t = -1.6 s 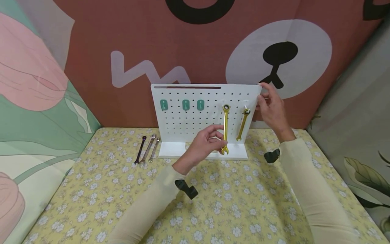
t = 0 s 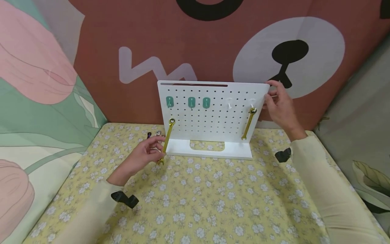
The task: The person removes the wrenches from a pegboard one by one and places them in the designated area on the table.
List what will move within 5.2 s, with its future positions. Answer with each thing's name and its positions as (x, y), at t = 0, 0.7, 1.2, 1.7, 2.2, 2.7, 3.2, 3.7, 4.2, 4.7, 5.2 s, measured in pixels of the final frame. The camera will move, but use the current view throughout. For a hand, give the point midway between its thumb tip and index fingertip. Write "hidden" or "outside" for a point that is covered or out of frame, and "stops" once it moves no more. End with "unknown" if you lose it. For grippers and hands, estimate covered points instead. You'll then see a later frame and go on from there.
large gold wrench: (166, 142) (138, 144) stops
left hand: (167, 146) (138, 147) (136, 147) (135, 149) (134, 150) (148, 147) (190, 149) (231, 142) (246, 133) (251, 131) (252, 134)

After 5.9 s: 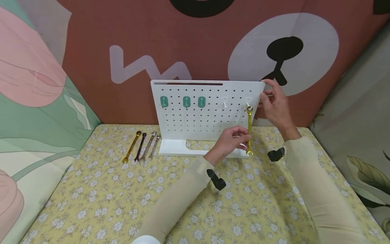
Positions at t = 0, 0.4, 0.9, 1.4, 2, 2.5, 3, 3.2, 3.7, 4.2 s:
gold wrench: (250, 131) (251, 130) (251, 130) (254, 130) (247, 131) (221, 141) (188, 145) (179, 145) (149, 139) (130, 140)
left hand: (253, 136) (254, 136) (254, 135) (257, 135) (250, 138) (222, 146) (190, 150) (180, 151) (150, 144) (130, 143)

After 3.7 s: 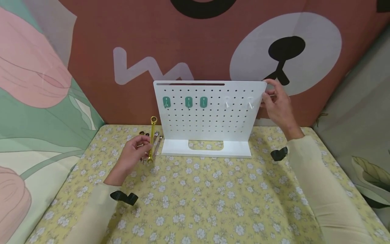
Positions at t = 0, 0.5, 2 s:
gold wrench: (152, 139) (134, 140) (126, 146)
left hand: (153, 144) (134, 143) (127, 149)

